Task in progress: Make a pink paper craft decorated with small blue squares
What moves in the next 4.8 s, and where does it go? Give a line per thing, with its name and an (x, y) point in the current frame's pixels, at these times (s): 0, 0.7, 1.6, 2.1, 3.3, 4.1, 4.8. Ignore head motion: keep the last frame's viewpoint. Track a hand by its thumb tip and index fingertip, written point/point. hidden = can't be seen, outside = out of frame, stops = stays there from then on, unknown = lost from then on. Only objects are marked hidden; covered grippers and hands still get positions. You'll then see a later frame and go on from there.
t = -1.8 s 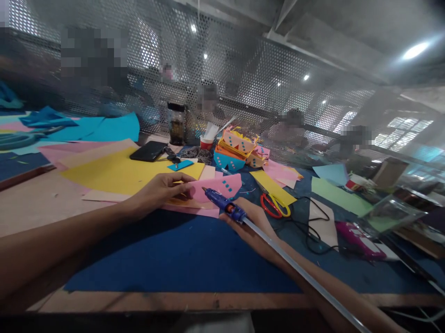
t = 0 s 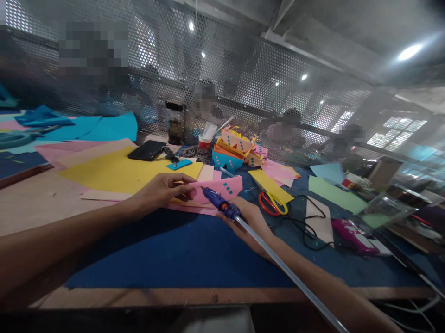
pink paper cutout with blue squares: (216, 190) (215, 190) (215, 190) (215, 190) (211, 185) (205, 173) (203, 173)
blue hot glue gun: (222, 203) (222, 204) (221, 205) (221, 205) (243, 195) (266, 195) (265, 194)
left hand: (198, 187)/(197, 188) (199, 187)/(197, 189) (200, 188)/(198, 190) (200, 188)/(198, 189) (196, 184)/(195, 184) (186, 174)/(185, 176) (188, 175)/(184, 176)
right hand: (220, 214)/(225, 215) (219, 215)/(226, 216) (220, 215)/(226, 218) (220, 215)/(228, 219) (233, 206)/(233, 205) (259, 204)/(259, 207) (259, 200)/(258, 200)

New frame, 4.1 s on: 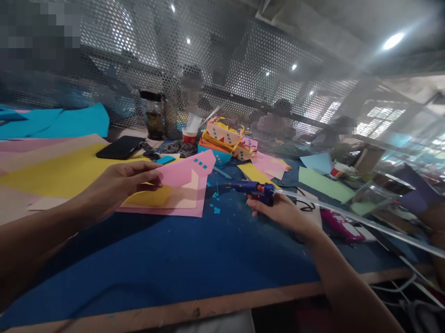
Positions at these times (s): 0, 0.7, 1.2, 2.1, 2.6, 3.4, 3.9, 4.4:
pink paper cutout with blue squares: (186, 170) (185, 171) (186, 173) (188, 174) (192, 179) (197, 190) (198, 192) (198, 194)
blue hot glue gun: (254, 191) (254, 189) (253, 189) (255, 188) (212, 211) (207, 221) stops
left hand: (163, 173)/(164, 175) (166, 175)/(162, 175) (165, 176)/(163, 175) (169, 177)/(168, 178) (171, 182)/(173, 181) (176, 188)/(178, 187) (175, 191)/(179, 189) (177, 192)/(180, 191)
right hand: (246, 201)/(248, 204) (248, 196)/(248, 196) (247, 196)/(247, 192) (242, 201)/(244, 201) (210, 219)/(211, 215) (221, 212)/(214, 212) (222, 208)/(215, 208) (221, 207)/(215, 208)

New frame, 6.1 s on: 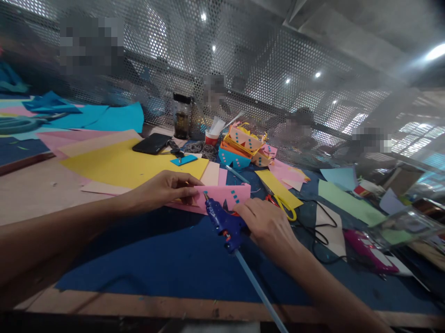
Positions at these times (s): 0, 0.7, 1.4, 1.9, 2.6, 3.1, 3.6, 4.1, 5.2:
right hand: (242, 212)/(236, 212) (236, 225)/(232, 220) (236, 224)/(233, 221) (236, 224)/(234, 221) (238, 224)/(235, 222) (236, 224)/(235, 222) (238, 223)/(236, 224) (237, 224)/(237, 225) (238, 223)/(239, 226)

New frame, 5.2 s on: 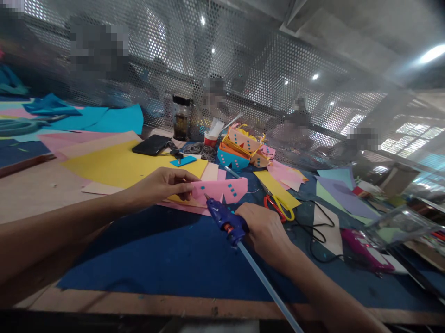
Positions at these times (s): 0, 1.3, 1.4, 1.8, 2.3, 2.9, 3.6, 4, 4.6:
pink paper cutout with blue squares: (218, 190) (207, 167) (206, 166) (207, 168) (208, 169) (209, 173) (217, 190) (217, 192) (217, 194)
blue hot glue gun: (227, 221) (266, 200) (265, 201) (253, 213) (253, 213) (257, 214) (229, 225) stops
small blue paper square: (203, 188) (192, 167) (192, 166) (192, 169) (193, 170) (194, 172) (201, 186) stops
small blue paper square: hidden hidden hidden (230, 207) (229, 207) (228, 197) (202, 193) (201, 197) (202, 198)
left hand: (199, 188)/(200, 186) (189, 170)/(189, 168) (187, 169)/(188, 168) (187, 172)/(188, 171) (188, 173)/(190, 171) (190, 174)/(190, 173) (198, 186)/(199, 186) (198, 189)/(200, 189) (198, 190)/(200, 190)
right hand: (237, 223)/(238, 226) (259, 209)/(260, 210) (257, 211)/(261, 215) (251, 224)/(263, 228) (252, 225)/(264, 228) (254, 224)/(260, 224) (246, 205)/(239, 208) stops

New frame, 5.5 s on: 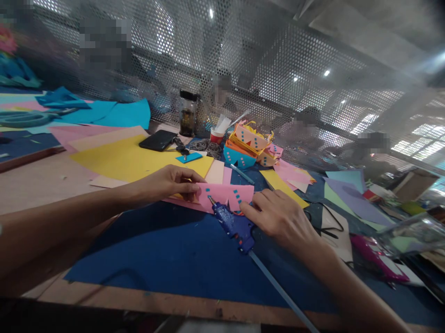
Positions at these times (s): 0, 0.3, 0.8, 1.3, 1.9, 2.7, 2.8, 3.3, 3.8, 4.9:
right hand: (251, 204)/(245, 208) (250, 204)/(246, 208) (251, 204)/(246, 207) (250, 206)/(244, 208) (255, 206)/(248, 207) (244, 223)/(239, 219) (243, 222)/(240, 219) (244, 222)/(242, 221) (246, 221)/(243, 222) (251, 220)/(246, 224)

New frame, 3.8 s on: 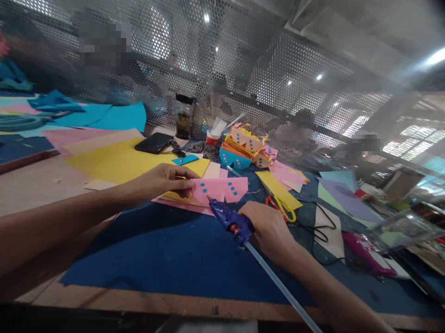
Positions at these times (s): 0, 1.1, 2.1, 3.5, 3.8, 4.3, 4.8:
pink paper cutout with blue squares: (219, 189) (219, 189) (211, 168) (209, 170) (210, 170) (213, 175) (215, 178)
blue hot glue gun: (232, 222) (232, 222) (269, 210) (257, 213) (259, 213) (246, 225) (231, 220)
small blue paper square: (203, 185) (202, 184) (195, 168) (194, 169) (195, 169) (197, 174) (198, 174)
small blue paper square: (205, 191) (204, 190) (198, 172) (197, 173) (198, 173) (200, 178) (202, 180)
small blue paper square: hidden hidden (235, 199) (235, 199) (236, 198) (214, 192) (206, 189)
left hand: (200, 185)/(201, 185) (200, 185)/(202, 185) (191, 171)/(189, 169) (190, 172)/(190, 168) (192, 174)/(191, 170) (192, 174)/(193, 173) (196, 177)/(196, 176)
right hand: (241, 221)/(238, 222) (246, 220)/(241, 224) (273, 214)/(265, 208) (256, 221)/(267, 225) (257, 220)/(265, 223) (250, 225)/(244, 222) (238, 219)/(234, 214)

